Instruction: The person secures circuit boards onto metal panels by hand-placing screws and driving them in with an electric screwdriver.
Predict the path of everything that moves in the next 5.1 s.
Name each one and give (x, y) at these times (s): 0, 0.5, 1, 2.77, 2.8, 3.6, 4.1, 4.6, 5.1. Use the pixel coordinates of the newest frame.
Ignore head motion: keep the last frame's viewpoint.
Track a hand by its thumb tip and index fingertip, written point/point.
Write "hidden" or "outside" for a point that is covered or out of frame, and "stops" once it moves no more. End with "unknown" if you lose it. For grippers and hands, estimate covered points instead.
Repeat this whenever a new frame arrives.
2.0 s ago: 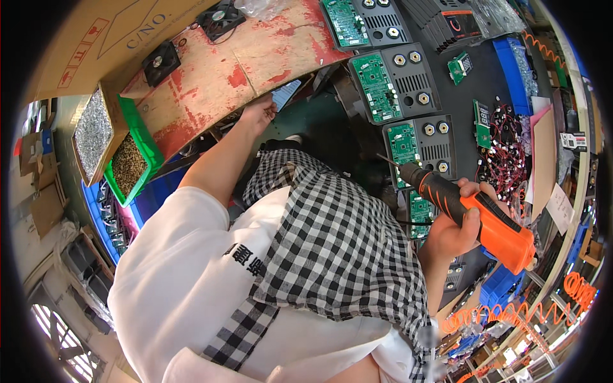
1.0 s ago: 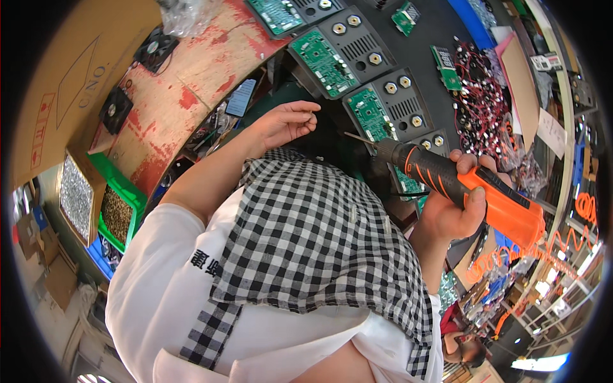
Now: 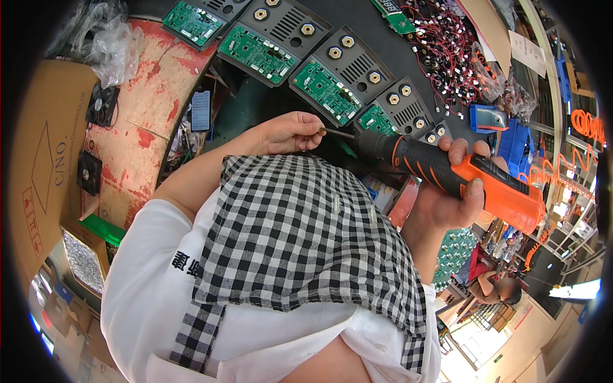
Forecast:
orange and black electric screwdriver: (458, 175) (441, 163) (435, 154) (390, 161) (391, 160) (417, 142) (398, 155) (414, 181) (434, 192)
left hand: (318, 125)/(321, 130) (328, 121)/(331, 141) (335, 103)/(340, 113) (327, 106)/(332, 114) (327, 105)/(332, 114) (331, 108)/(334, 118) (329, 110)/(334, 118) (322, 125)/(325, 144) (333, 147)/(337, 139)
right hand: (475, 184)/(493, 163) (445, 165)/(471, 147) (428, 146)/(453, 139) (364, 151)/(396, 137) (366, 149)/(397, 135) (432, 138)/(427, 111) (362, 143)/(391, 128) (399, 177)/(439, 157) (423, 187)/(441, 157)

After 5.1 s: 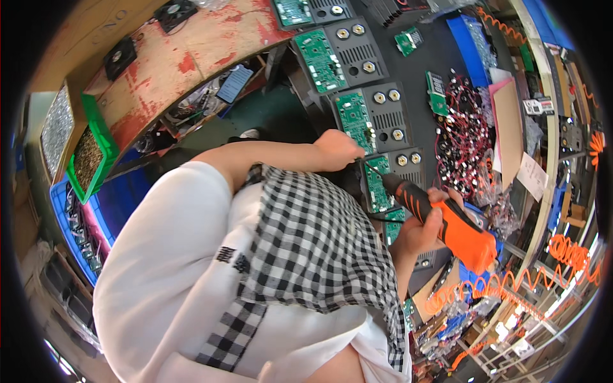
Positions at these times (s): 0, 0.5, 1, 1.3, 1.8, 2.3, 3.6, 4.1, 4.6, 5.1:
orange and black electric screwdriver: (443, 218) (451, 260) (457, 272) (456, 285) (410, 299) (377, 302) (426, 235) (428, 231) (431, 231) (444, 227)
left hand: (351, 162)/(357, 157) (356, 171)/(358, 168) (374, 184)/(364, 175) (337, 161)/(330, 176) (167, 200)/(176, 211) (132, 345)/(130, 339) (216, 70)/(219, 70) (213, 63)/(216, 64) (220, 66)/(222, 67) (243, 82)/(249, 83)
right hand: (438, 210)/(457, 192) (450, 254)/(468, 249) (456, 269)/(471, 263) (455, 281)/(469, 271) (402, 299)/(437, 281) (341, 311)/(338, 266) (423, 224)/(444, 225) (422, 223)/(446, 219) (423, 222)/(446, 219) (443, 223)/(464, 224)

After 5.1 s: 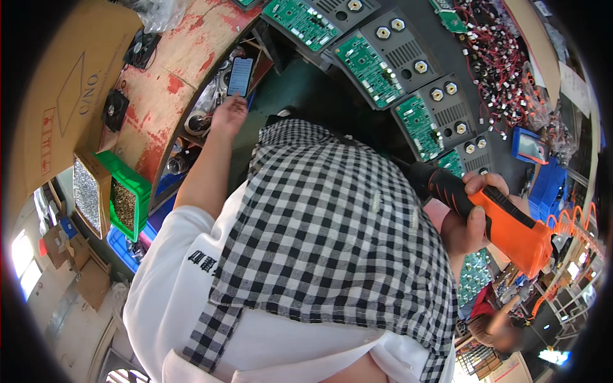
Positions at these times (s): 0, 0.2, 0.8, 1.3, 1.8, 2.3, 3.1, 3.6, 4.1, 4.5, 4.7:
orange and black electric screwdriver: (484, 211) (509, 199) (506, 203) (521, 141) (490, 131) (490, 174) (481, 180) (463, 188) (453, 188) (448, 185) (456, 176)
small brass screw: hidden hidden (367, 114) (377, 106) (366, 106) hidden hidden hidden hidden hidden hidden
left hand: (231, 96)/(238, 93) (314, 90)/(324, 89) (361, 101)/(372, 113) (372, 96)/(380, 113) (362, 96)/(368, 111) (376, 100)/(380, 122) (385, 101)/(388, 111) (385, 104)/(386, 112) stops
right hand: (480, 210)/(508, 198) (524, 212)/(540, 187) (527, 223)/(547, 199) (557, 206)/(541, 115) (540, 171)/(519, 110) (488, 168)/(513, 164) (478, 171)/(499, 161) (444, 177)/(483, 173) (427, 171)/(472, 163) (422, 170)/(460, 158) (439, 165)/(477, 157)

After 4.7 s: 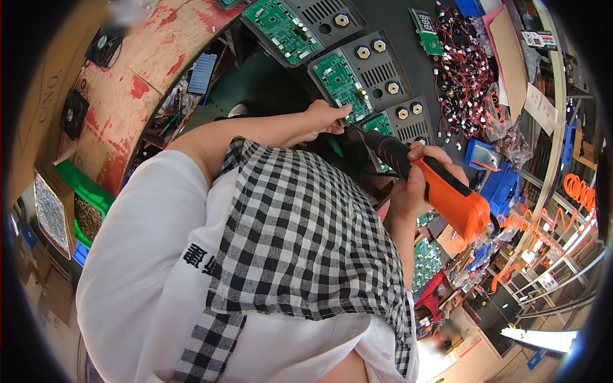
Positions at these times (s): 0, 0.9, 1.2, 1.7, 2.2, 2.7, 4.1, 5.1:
orange and black electric screwdriver: (429, 180) (434, 162) (438, 161) (449, 145) (451, 105) (421, 98) (449, 141) (398, 122)
small brass screw: hidden (291, 96) (294, 96) (300, 65) hidden hidden hidden hidden
left hand: (350, 106)/(347, 118) (289, 88)/(286, 97) (294, 83)/(289, 96) (289, 72)/(298, 97) (293, 51)/(295, 63) (293, 57)/(294, 69) (295, 74)/(299, 80) (292, 58)/(293, 74)
right hand: (414, 167)/(452, 165) (454, 174)/(488, 150) (461, 175)/(486, 158) (458, 146)/(491, 132) (449, 86)/(484, 82) (380, 67)/(425, 53) (474, 142)/(487, 127) (366, 97)/(439, 84)

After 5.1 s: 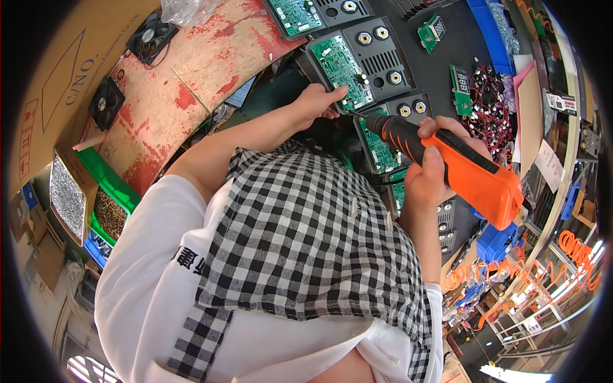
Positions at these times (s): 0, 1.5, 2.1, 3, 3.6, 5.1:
orange and black electric screwdriver: (447, 164) (460, 199) (460, 191) (465, 38) outside outside
left hand: (346, 89)/(344, 103) (325, 104)/(325, 112) (319, 105)/(318, 116) (315, 51)/(315, 61) (312, 49)/(312, 58) (266, 22)/(263, 47)
right hand: (429, 145)/(474, 140) (469, 212)/(509, 178) (475, 214)/(515, 176) (449, 13)/(473, 8) outside outside

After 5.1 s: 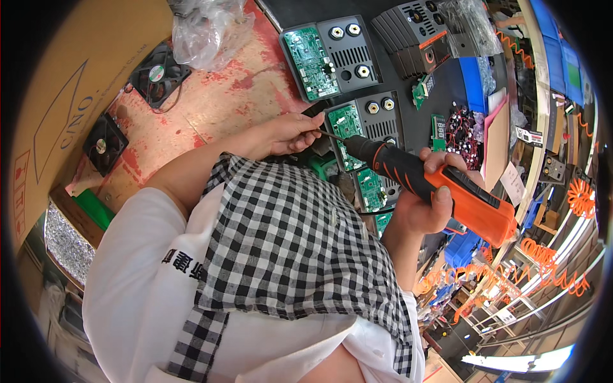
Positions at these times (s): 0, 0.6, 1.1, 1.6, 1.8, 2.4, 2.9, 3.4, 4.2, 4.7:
orange and black electric screwdriver: (436, 187) (427, 160) (420, 147) (427, 191) (426, 183) (449, 169) (448, 149) (451, 115) (436, 94) (467, 222)
left hand: (320, 113)/(316, 135) (340, 122)/(334, 125) (340, 121)/(335, 125) (316, 137)/(319, 136) (305, 130)/(311, 130) (307, 105)/(308, 110) (296, 84)/(296, 102) (313, 70)/(307, 73) (311, 73)/(302, 74) (299, 87)/(290, 89)
right hand: (443, 192)/(474, 174) (424, 150)/(455, 147) (390, 131)/(431, 122) (409, 179)/(451, 172) (408, 173)/(444, 160) (461, 176)/(485, 158) (453, 143)/(482, 131) (447, 103)/(469, 99) (412, 79)/(440, 68) (466, 206)/(518, 202)

